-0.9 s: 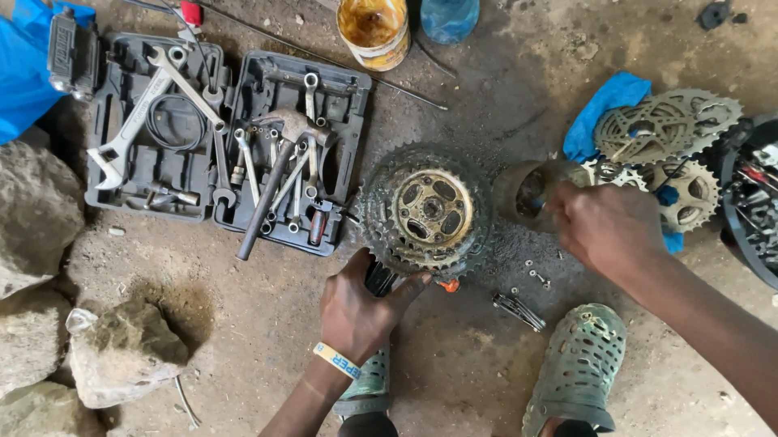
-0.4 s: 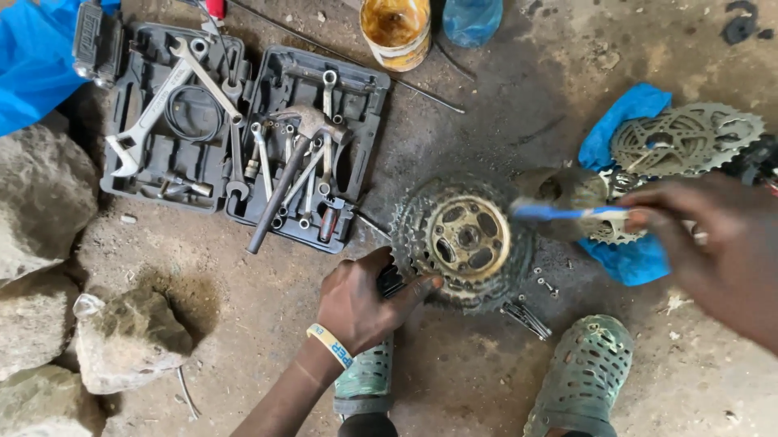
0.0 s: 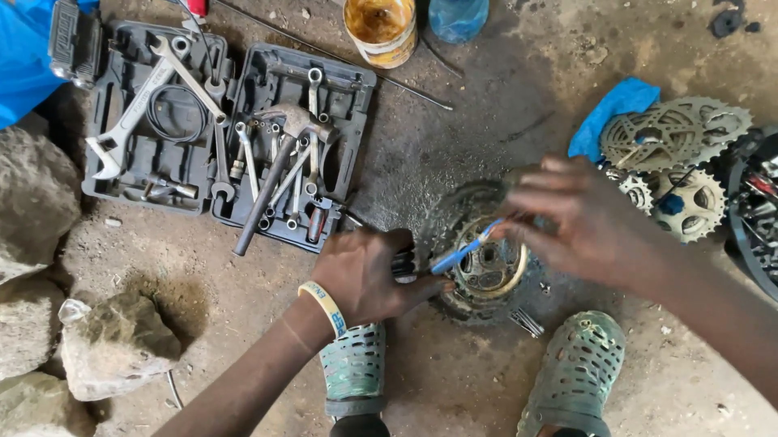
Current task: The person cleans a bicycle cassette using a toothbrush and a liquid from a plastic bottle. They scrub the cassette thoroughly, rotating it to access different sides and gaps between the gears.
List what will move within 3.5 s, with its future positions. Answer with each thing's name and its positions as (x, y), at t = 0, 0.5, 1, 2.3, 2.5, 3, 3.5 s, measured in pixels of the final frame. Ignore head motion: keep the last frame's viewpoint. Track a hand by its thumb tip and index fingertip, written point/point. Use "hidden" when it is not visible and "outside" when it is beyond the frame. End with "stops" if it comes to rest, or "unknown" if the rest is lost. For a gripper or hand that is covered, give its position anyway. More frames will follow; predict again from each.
greasy bicycle gear set: (483, 256) (499, 268) (508, 264) (510, 266) (511, 267) (503, 277) (498, 284)
blue toothbrush: (477, 243) (490, 243) (531, 201) (495, 237) (529, 204) (487, 250) (508, 227)
left hand: (447, 284)/(400, 270) (462, 296)/(418, 260) (467, 292)/(432, 243) (468, 297)/(422, 276) (466, 296)/(420, 265) (462, 309)/(413, 270) (453, 321)/(425, 265)
right hand: (498, 237)/(509, 224) (515, 234)/(512, 224) (553, 205)/(564, 193) (518, 233)/(519, 228) (556, 199)/(562, 190) (494, 234)/(506, 223) (528, 212)/(517, 210)

